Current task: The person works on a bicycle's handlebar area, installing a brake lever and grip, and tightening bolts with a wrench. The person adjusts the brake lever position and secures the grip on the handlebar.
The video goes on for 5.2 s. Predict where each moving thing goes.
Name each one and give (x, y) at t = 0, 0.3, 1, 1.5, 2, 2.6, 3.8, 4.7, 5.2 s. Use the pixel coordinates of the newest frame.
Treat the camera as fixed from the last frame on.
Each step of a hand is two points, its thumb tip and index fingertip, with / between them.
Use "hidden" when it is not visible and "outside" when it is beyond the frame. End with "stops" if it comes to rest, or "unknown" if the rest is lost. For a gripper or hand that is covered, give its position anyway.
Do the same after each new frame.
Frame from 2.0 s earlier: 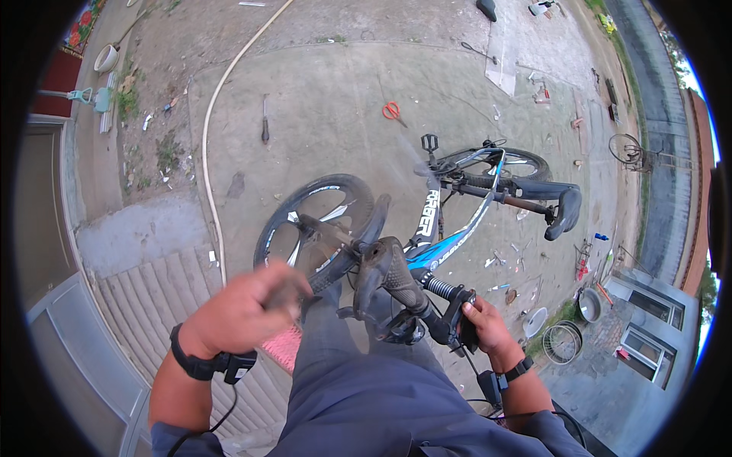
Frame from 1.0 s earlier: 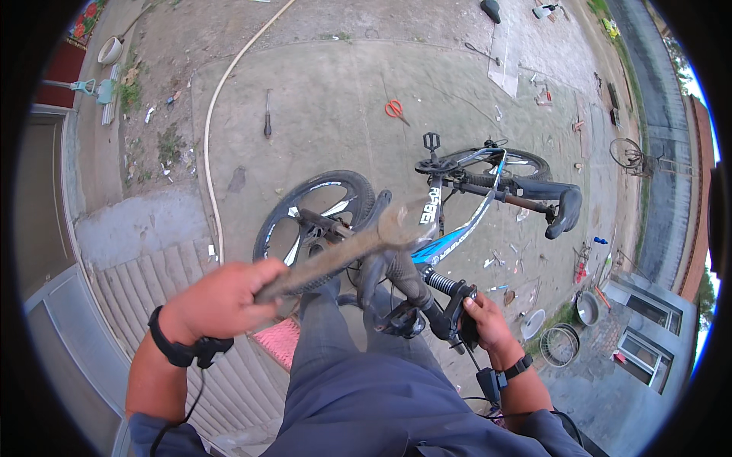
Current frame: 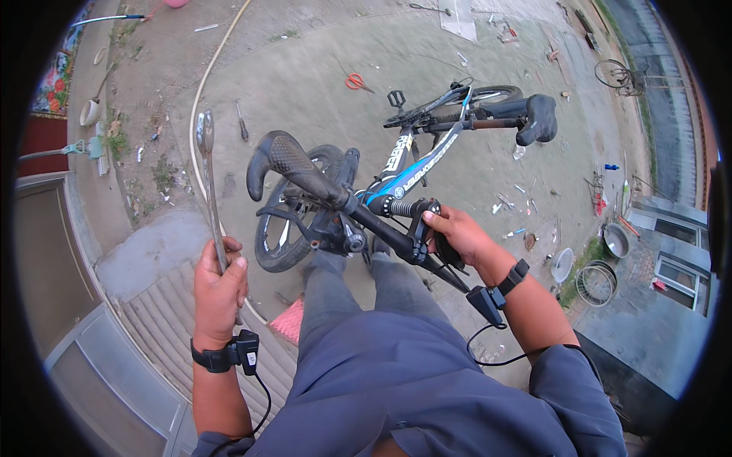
large steel open-end wrench: (213, 206) (223, 280) (301, 331) (310, 328) (322, 339) (450, 347) (492, 389) stops
black folding hex key set: (446, 246) (453, 234) (502, 270) (492, 301) (540, 271) (515, 326) (508, 357) stops
blue and black bicycle: (403, 183) (416, 180) (443, 184) (443, 184) (443, 184) (443, 184) (432, 178) (438, 181) (441, 182)
left hand: (241, 257)/(237, 246) (261, 310)/(254, 302) (321, 336)/(315, 332) (327, 336)/(325, 337) (358, 347)/(342, 342) (504, 334)/(463, 326) (517, 362)/(501, 360) stops
right hand: (424, 212)/(421, 223) (422, 204)/(418, 210) (500, 242)/(493, 245) (486, 278)/(480, 277) (540, 248)/(523, 234) (509, 354)/(485, 355) (334, 179)/(299, 188) (336, 190)/(305, 188) (333, 188)/(306, 187)

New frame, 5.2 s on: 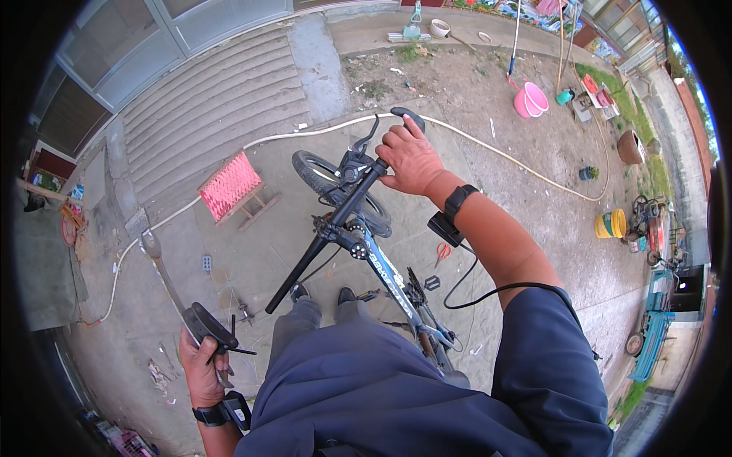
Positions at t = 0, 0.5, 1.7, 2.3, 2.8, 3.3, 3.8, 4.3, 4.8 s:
right hand: (383, 177)/(386, 157) (393, 187)/(404, 169) (366, 160)/(365, 162) (367, 161)/(366, 163) (368, 160)/(366, 162) (405, 111)/(395, 115) (401, 109)/(399, 118) (413, 117)/(401, 122) (397, 116)/(396, 129)

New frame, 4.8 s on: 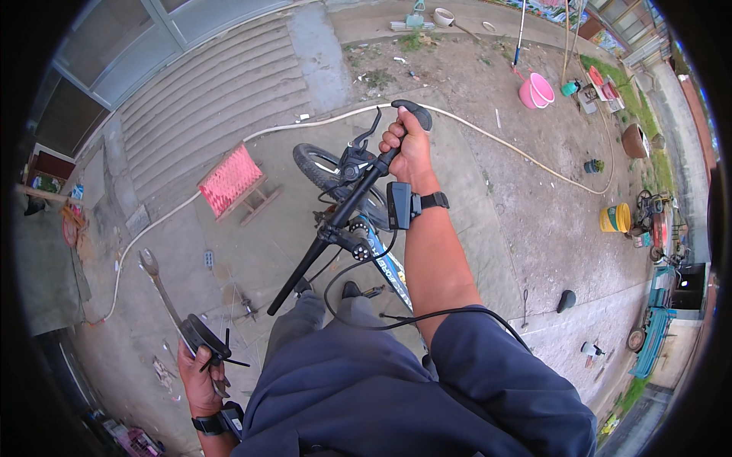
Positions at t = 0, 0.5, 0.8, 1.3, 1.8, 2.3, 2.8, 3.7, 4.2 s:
large steel open-end wrench: (175, 316) (174, 316) (174, 314) (175, 316) (176, 319) (198, 340) (202, 347) (185, 345) (175, 289)
black folding hex key set: (205, 338) (202, 335) (203, 336) (203, 338) (206, 339) (223, 348) (225, 353) (201, 349) (187, 294)
left hand: (200, 344)/(198, 333) (197, 339)/(196, 333) (199, 340)/(196, 333) (198, 341)/(197, 335) (200, 344)/(199, 338) (224, 354)/(218, 343) (225, 360)/(221, 347) (198, 354)/(197, 356) (184, 299)/(182, 302)
right hand: (401, 108)/(400, 122) (441, 103)/(413, 112) (435, 100)/(410, 109) (437, 100)/(409, 108) (398, 137)/(385, 139) (431, 169)/(418, 167) (439, 226)/(430, 224) (353, 275)/(355, 279) (349, 279)/(349, 283)

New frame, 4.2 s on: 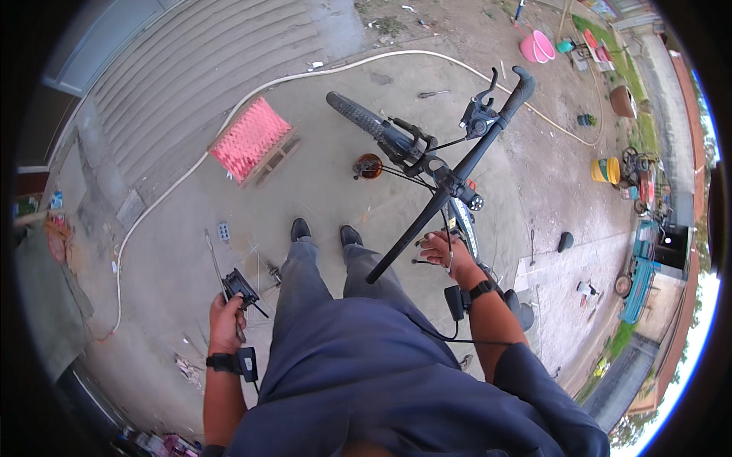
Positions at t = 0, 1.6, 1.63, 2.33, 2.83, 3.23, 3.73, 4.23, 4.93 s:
large steel open-end wrench: (223, 286) (350, 169) (353, 171) (363, 227) (324, 230) (308, 258) (309, 238) (321, 237) (324, 204)
black folding hex key set: (240, 288) (304, 183) (305, 187) (325, 229) (297, 220) (288, 241) (293, 223) (302, 225) (318, 230)
left hand: (238, 295)/(235, 299) (289, 185)/(285, 178) (291, 188)/(287, 180) (302, 219)/(313, 214) (291, 211)/(301, 206) (322, 188)/(329, 183) (338, 171)/(348, 173) (347, 168)/(358, 170) (347, 164)/(357, 164)
right hand: (429, 232)/(424, 236) (363, 281)/(358, 279) (360, 281)/(355, 278) (330, 236)/(324, 224) (308, 222)/(303, 216) (299, 245)/(295, 240) (303, 226)/(298, 224) (313, 228)/(310, 231) (335, 234)/(339, 237)

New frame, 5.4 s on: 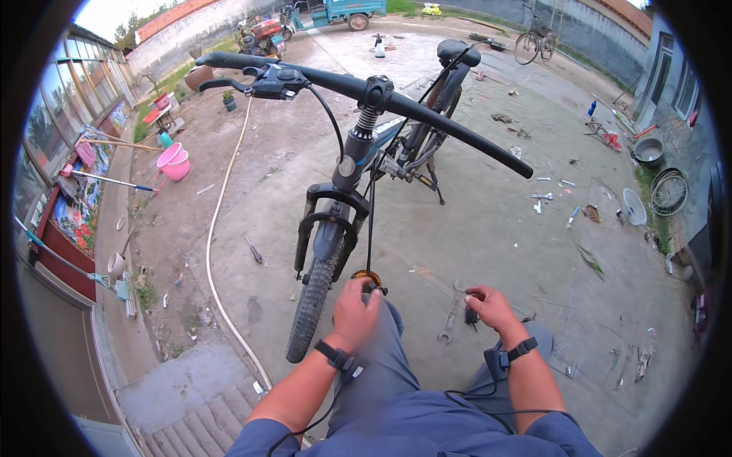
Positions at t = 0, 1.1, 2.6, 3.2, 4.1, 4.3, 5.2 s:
black brake lever and shifter unit with cables: (371, 287) (425, 307) (484, 323) (469, 329) (485, 322) (491, 315) (489, 304)
left hand: (377, 292)/(367, 279) (404, 265)/(408, 264) (451, 335)/(454, 305) (452, 330)/(457, 297) (446, 319)/(448, 295) (436, 307)/(436, 285) (440, 297)/(439, 281)
right hand: (468, 298)/(468, 292) (446, 307)/(456, 302) (503, 316)/(494, 310) (486, 338)/(482, 317) (479, 352)/(489, 321) (493, 342)/(503, 309) (522, 297)/(491, 297)

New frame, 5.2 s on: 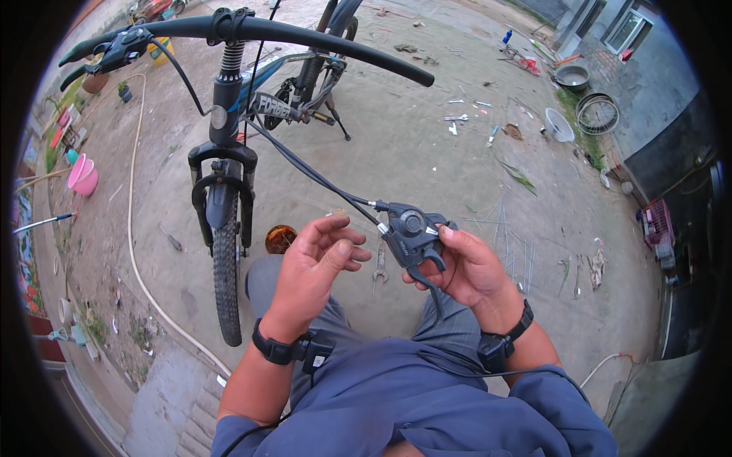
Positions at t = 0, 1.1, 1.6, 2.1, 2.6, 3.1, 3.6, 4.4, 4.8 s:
black brake lever and shifter unit with cables: (413, 235) (426, 228) (423, 220) (417, 225) (414, 231) (425, 199) (430, 149) (433, 158) (428, 152)
left hand: (345, 240)/(344, 221) (303, 206)/(303, 201) (299, 204)/(300, 200) (351, 211)/(363, 202) (373, 223)/(380, 215) (383, 190)/(388, 187) (395, 143)/(396, 143) (403, 157)/(402, 147) (401, 159)/(398, 150)
right hand: (447, 222)/(409, 228) (467, 218)/(430, 228) (472, 205)/(422, 222) (464, 212)/(419, 225) (460, 219)/(425, 228) (461, 247)/(476, 181) (449, 196)/(470, 126) (469, 144)/(459, 123) (460, 132)/(444, 116)

